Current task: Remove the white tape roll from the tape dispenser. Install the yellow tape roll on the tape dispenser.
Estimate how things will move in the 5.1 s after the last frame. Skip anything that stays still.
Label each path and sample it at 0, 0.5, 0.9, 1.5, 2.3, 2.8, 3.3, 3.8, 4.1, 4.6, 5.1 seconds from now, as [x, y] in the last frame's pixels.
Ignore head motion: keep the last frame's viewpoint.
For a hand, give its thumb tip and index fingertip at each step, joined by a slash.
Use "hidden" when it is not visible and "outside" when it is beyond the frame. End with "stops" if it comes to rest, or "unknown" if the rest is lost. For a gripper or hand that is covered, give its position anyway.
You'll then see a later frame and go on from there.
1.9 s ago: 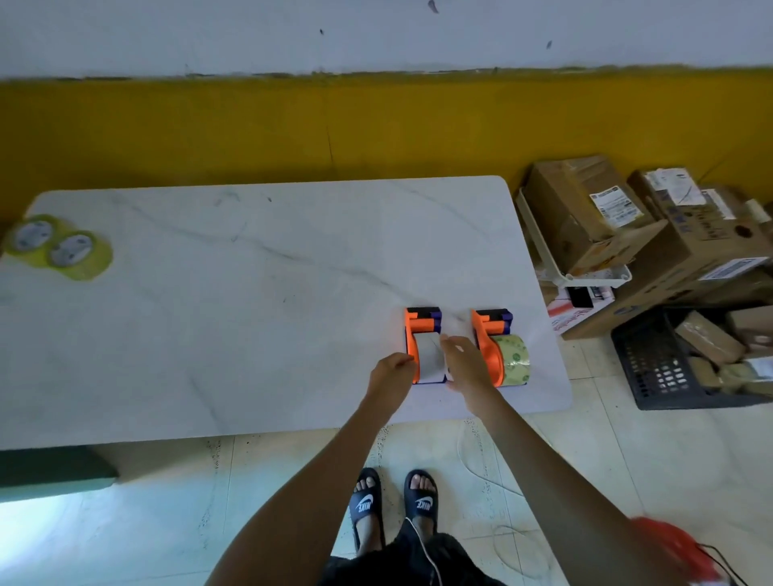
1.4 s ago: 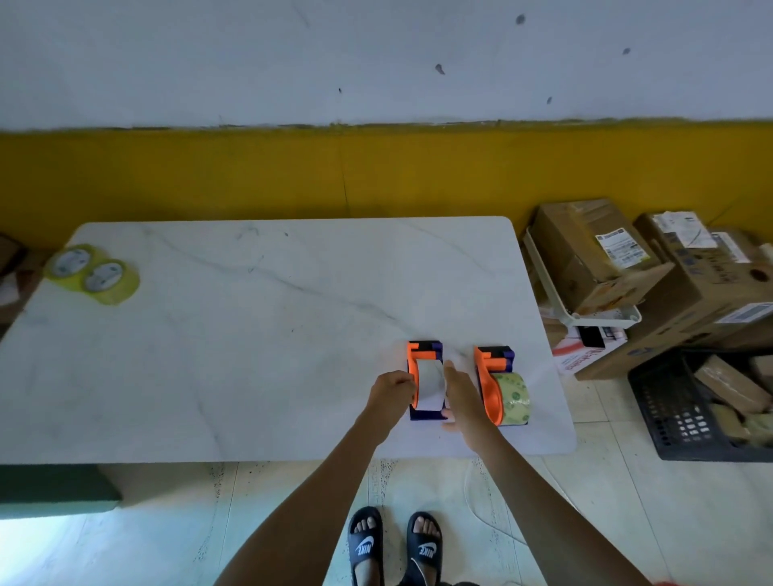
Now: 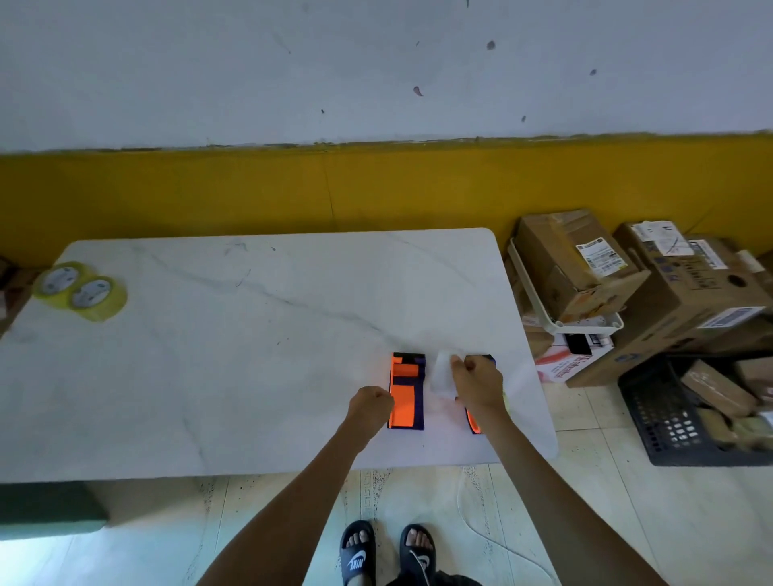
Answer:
white tape roll: [444, 376] [378, 356] [249, 357] [78, 348] [121, 279] [144, 267] [151, 273] stops
yellow tape roll: [98, 296] [98, 296] [98, 296] [98, 296] [98, 296] [98, 296] [98, 296] [96, 293] [92, 285] [83, 246] [86, 249]
left hand: [382, 407]/[389, 407] [332, 359]/[340, 359] [216, 357]/[230, 356] [42, 349]/[32, 358] [103, 275]/[110, 277] [133, 288]/[135, 287] [132, 301]/[143, 283] [96, 302]/[92, 315] [88, 291]/[71, 296] [52, 217]/[75, 234] [42, 211]/[82, 232]
right hand: [457, 358]/[465, 380] [386, 333]/[398, 354] [247, 330]/[259, 350] [77, 324]/[92, 344] [116, 262]/[120, 269] [155, 281]/[157, 275] [165, 275]/[170, 272] [161, 285]/[165, 284] [140, 276]/[144, 277] [55, 243]/[72, 227] [57, 236]/[73, 241]

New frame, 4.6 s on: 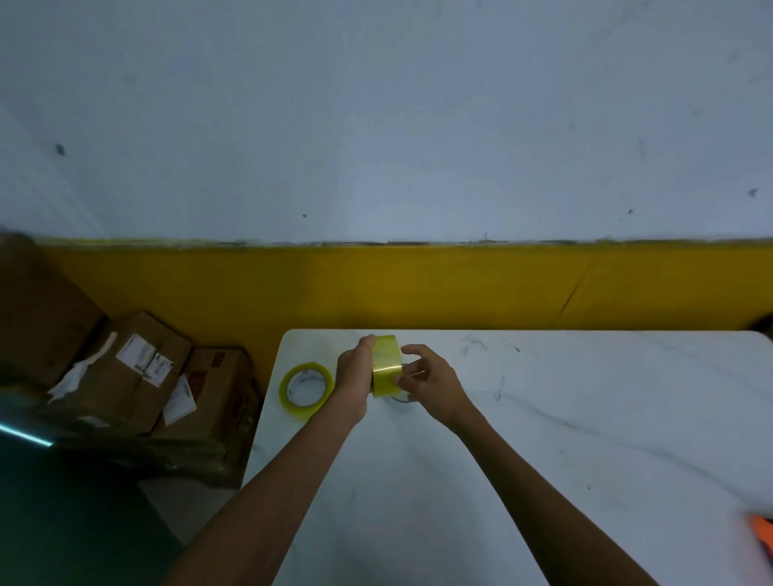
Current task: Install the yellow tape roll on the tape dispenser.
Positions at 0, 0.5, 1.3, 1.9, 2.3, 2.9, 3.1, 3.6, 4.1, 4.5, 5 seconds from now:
orange and blue tape dispenser: [763, 532] [763, 532] [763, 532] [763, 532] [763, 532] [763, 532] [763, 532] [772, 565] outside outside outside
yellow tape roll: [385, 365] [404, 374] [576, 538] outside outside outside outside outside outside outside outside
left hand: [373, 336]/[373, 348] [388, 337]/[397, 352] [565, 504]/[574, 514] outside outside outside outside outside outside outside outside
right hand: [396, 375]/[400, 351] [414, 371]/[416, 373] [623, 548]/[620, 541] outside outside outside outside outside outside outside outside

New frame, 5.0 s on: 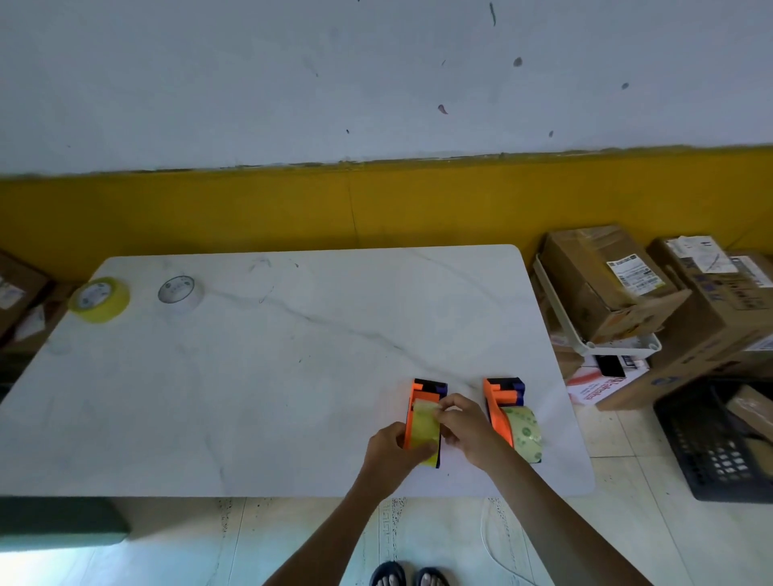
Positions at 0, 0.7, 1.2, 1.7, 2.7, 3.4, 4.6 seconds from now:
orange and blue tape dispenser: [423, 411] [420, 414] [417, 415] [415, 409] [413, 420] [420, 351] [420, 385]
yellow tape roll: [425, 431] [415, 421] [420, 426] [413, 422] [403, 435] [406, 375] [420, 399]
left hand: [435, 445]/[423, 448] [427, 440]/[406, 439] [432, 427]/[404, 424] [418, 445]/[395, 423] [407, 456]/[386, 436] [423, 389]/[397, 380] [436, 395]/[407, 399]
right hand: [440, 420]/[439, 414] [412, 399]/[412, 401] [415, 399]/[426, 407] [425, 390]/[427, 400] [463, 343]/[458, 345] [423, 344]/[405, 347] [452, 412]/[409, 451]

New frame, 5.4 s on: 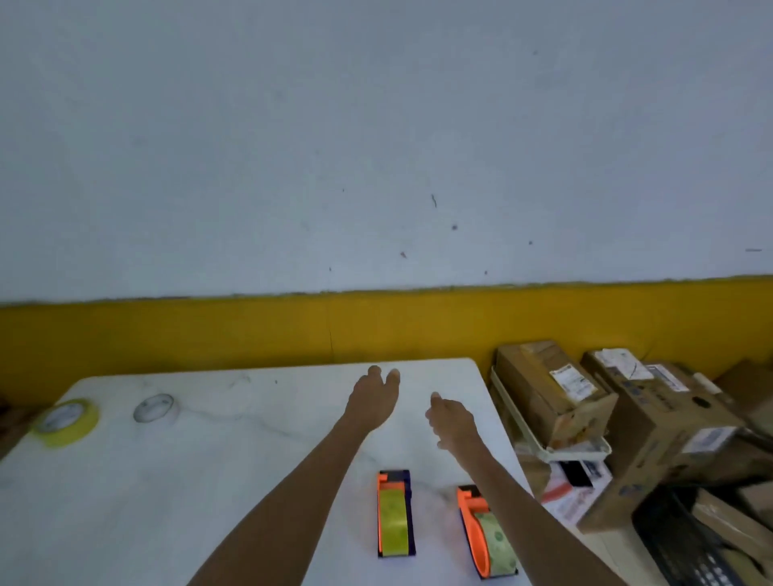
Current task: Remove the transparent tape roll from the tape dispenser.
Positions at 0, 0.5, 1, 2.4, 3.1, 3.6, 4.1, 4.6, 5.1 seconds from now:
orange and blue tape dispenser: [479, 528] [479, 528] [479, 528] [487, 522] [492, 528] [496, 539] [496, 539] hidden hidden
transparent tape roll with green print: [498, 544] [498, 544] [498, 544] [494, 525] [530, 517] [493, 485] [412, 436] [268, 462] outside
left hand: [393, 368]/[378, 369] [433, 405]/[429, 418] [474, 499]/[482, 515] [475, 499]/[478, 500] [479, 526]/[485, 530] [478, 463]/[487, 475] [407, 430]/[416, 433] [253, 465]/[264, 465] outside
right hand: [432, 395]/[426, 419] [475, 430]/[471, 438] [505, 500]/[498, 510] [507, 505]/[504, 501] [542, 503]/[540, 497] [505, 475]/[502, 473] [422, 426]/[422, 424] [275, 447]/[273, 442] outside

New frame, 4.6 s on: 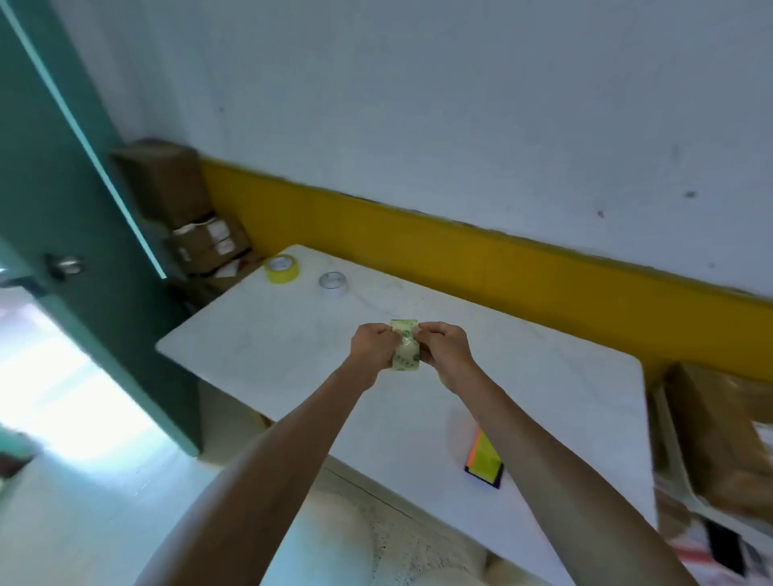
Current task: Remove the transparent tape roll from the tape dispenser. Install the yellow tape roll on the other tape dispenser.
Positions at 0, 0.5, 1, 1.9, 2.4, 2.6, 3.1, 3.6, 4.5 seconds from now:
transparent tape roll with green print: [405, 344] [239, 319] [223, 300] [277, 273] [286, 273] [293, 271] [301, 273] stops
left hand: [395, 338]/[403, 342] [224, 315]/[234, 315] [209, 291]/[209, 290] [270, 262]/[274, 262] [282, 261]/[282, 266] [286, 264]/[277, 264] [275, 289]/[280, 282] [295, 269]/[297, 271] [264, 271]/[271, 269]
right hand: [415, 334]/[415, 329] [245, 306]/[245, 302] [228, 288]/[226, 285] [281, 263]/[281, 260] [290, 265]/[292, 264] [296, 275]/[298, 276] [312, 287]/[308, 289] [311, 288]/[306, 286] [297, 287]/[293, 286]

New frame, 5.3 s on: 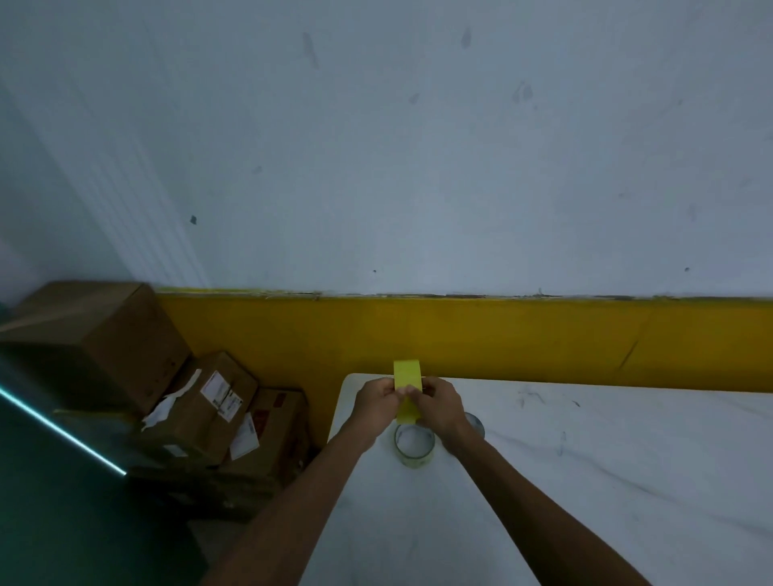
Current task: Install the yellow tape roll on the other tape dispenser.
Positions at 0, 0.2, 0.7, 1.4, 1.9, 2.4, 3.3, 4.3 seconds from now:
yellow tape roll: [407, 389] [420, 392] [604, 475] outside outside outside outside outside
left hand: [407, 387]/[413, 391] [419, 390]/[422, 392] [606, 470]/[606, 475] outside outside outside outside outside
right hand: [408, 385]/[408, 388] [422, 389]/[423, 391] [635, 473]/[619, 479] outside outside outside outside outside

